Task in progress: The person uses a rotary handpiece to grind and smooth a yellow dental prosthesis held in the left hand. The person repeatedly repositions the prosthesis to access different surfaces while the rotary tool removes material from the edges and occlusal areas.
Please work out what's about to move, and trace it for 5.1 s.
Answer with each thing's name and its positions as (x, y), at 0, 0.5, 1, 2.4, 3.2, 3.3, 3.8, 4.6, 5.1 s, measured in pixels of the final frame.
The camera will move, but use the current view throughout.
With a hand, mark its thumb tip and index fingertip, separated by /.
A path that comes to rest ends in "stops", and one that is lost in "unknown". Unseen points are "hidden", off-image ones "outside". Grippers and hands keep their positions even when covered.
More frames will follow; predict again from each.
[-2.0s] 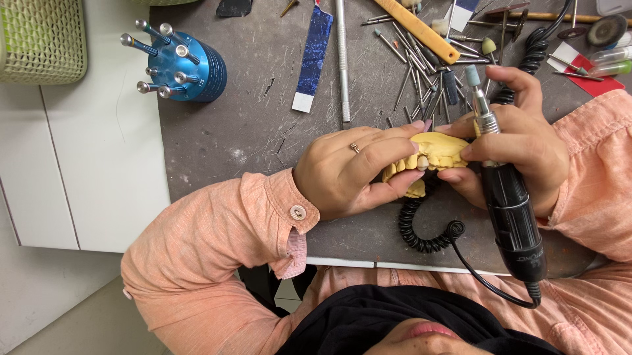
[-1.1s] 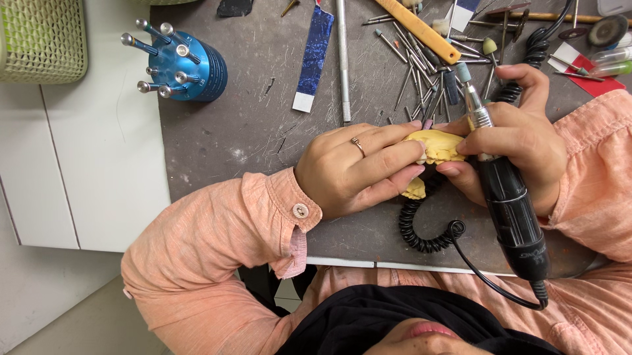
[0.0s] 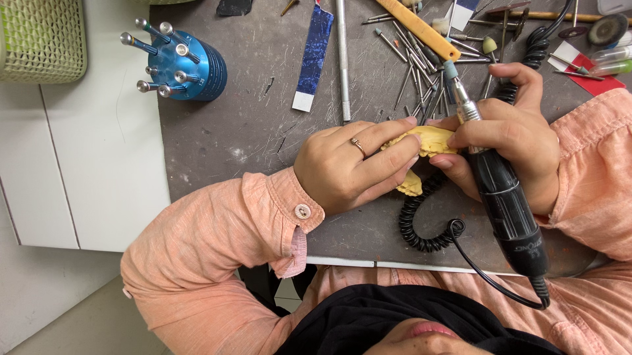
yellow dental arch model: (423, 147) (419, 146) (420, 146) (414, 132) stops
black rotary handpiece with coiled cord: (498, 185) (492, 183) (494, 178) (514, 225) (520, 224) (522, 225) (519, 224) stops
left hand: (405, 165)/(414, 140) (404, 159)/(409, 134) (416, 157)/(424, 136) (402, 166)/(409, 153) (402, 160)/(410, 145) (403, 160)/(409, 150) (403, 162)/(410, 149) (404, 165)/(412, 153) (404, 165)/(411, 155)
right hand: (429, 159)/(457, 138) (425, 152)/(450, 133) (428, 142)/(452, 125) (453, 211)/(481, 178) (458, 205)/(484, 174) (460, 208)/(486, 178) stops

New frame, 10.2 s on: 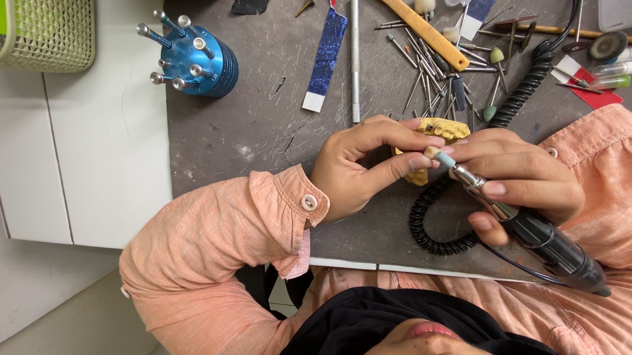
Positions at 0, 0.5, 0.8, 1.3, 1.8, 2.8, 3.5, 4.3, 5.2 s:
left hand: (420, 167)/(428, 156) (421, 166)/(428, 157) (420, 165)/(428, 157) (420, 165)/(427, 156) (422, 167)/(429, 154) (417, 159)/(418, 145) (418, 160)/(424, 144) (416, 165)/(422, 152) (414, 164)/(423, 151)
right hand: (472, 215)/(490, 184) (471, 213)/(493, 183) (477, 209)/(508, 173) (469, 214)/(488, 183) (479, 210)/(513, 172) (470, 218)/(488, 186) (478, 215)/(506, 181) (468, 218)/(490, 184) (465, 218)/(486, 185)

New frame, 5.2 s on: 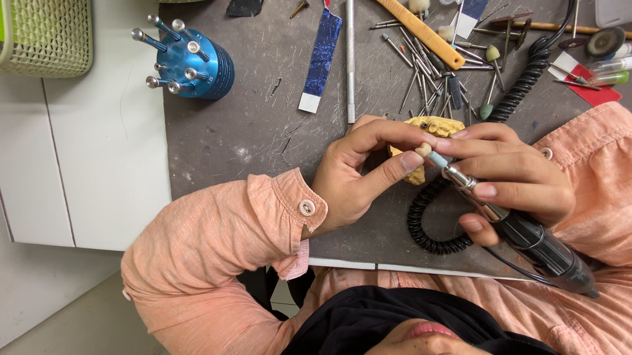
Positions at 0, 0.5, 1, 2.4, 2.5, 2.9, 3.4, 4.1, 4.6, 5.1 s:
right hand: (462, 217)/(483, 184) (467, 211)/(496, 175) (463, 220)/(484, 187) (465, 217)/(486, 180) (466, 215)/(488, 178) (461, 218)/(482, 183) (462, 218)/(485, 180) (461, 218)/(482, 180) (461, 215)/(483, 178) (465, 210)/(495, 169)

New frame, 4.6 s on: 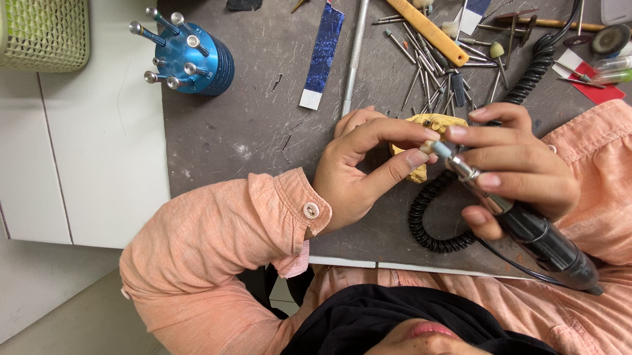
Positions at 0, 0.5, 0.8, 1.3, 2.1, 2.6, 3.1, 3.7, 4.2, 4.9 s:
yellow dental arch model: (425, 130) (425, 130) (425, 130) (427, 139) (424, 139) (424, 140) (426, 138) (425, 139) (421, 138) (437, 170)
small ivory dental crown: (427, 147) (430, 148) (430, 144) (425, 129) hidden hidden (433, 124) (430, 126) (428, 126) hidden
black rotary handpiece with coiled cord: (521, 220) (527, 216) (556, 179) (506, 174) (500, 175) (500, 175) (503, 176) (504, 178) (501, 181) (526, 184)
left hand: (421, 163)/(424, 146) (421, 163)/(424, 146) (423, 155)/(426, 133) (410, 135)/(427, 120) (415, 129)/(437, 113) (424, 133)/(443, 110) (423, 133)/(435, 112) (423, 132)/(435, 117) (421, 149)/(432, 107) (421, 155)/(448, 131)
right hand: (466, 213)/(489, 174) (470, 207)/(501, 165) (499, 151)/(530, 103) (440, 129)/(462, 117) (438, 134)/(458, 123) (438, 133)/(459, 122) (438, 134)/(462, 126) (440, 134)/(464, 125) (441, 138)/(464, 127) (458, 154)/(491, 140)

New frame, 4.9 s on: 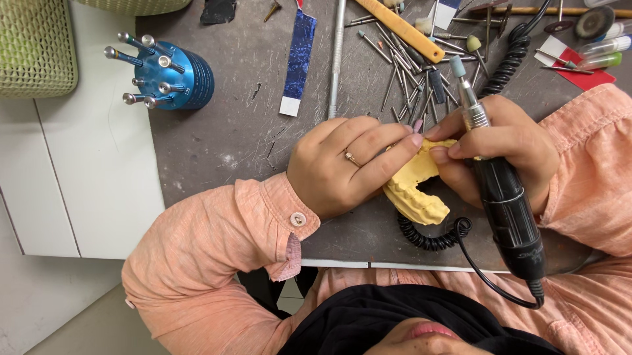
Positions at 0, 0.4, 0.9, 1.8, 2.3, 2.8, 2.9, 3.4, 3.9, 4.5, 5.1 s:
yellow dental arch model: (415, 175) (416, 173) (428, 169) (422, 175) (421, 170) (420, 170) (420, 169) (421, 167) (429, 164) (424, 166) (422, 168)
black rotary handpiece with coiled cord: (500, 185) (497, 185) (505, 176) (507, 215) (506, 221) (503, 229) (503, 230) (501, 230) (509, 220) (505, 218) (502, 226)
left hand: (396, 161)/(415, 137) (392, 155)/(418, 136) (410, 173)/(424, 156) (410, 175)/(427, 149) (415, 178)/(437, 161) (417, 178)/(440, 165) (418, 176)/(440, 165) (420, 173)/(441, 164) (415, 184)/(439, 156) (419, 181)/(440, 153) (422, 185)/(436, 162)
right hand: (434, 158)/(460, 143) (433, 159)/(459, 142) (442, 156)/(463, 128) (433, 199)/(486, 202) (424, 200)/(487, 210) (428, 204)/(486, 224) (428, 205)/(486, 224) (438, 208)/(487, 225) (426, 193)/(496, 208) (427, 196)/(491, 207) (426, 200)/(487, 216)

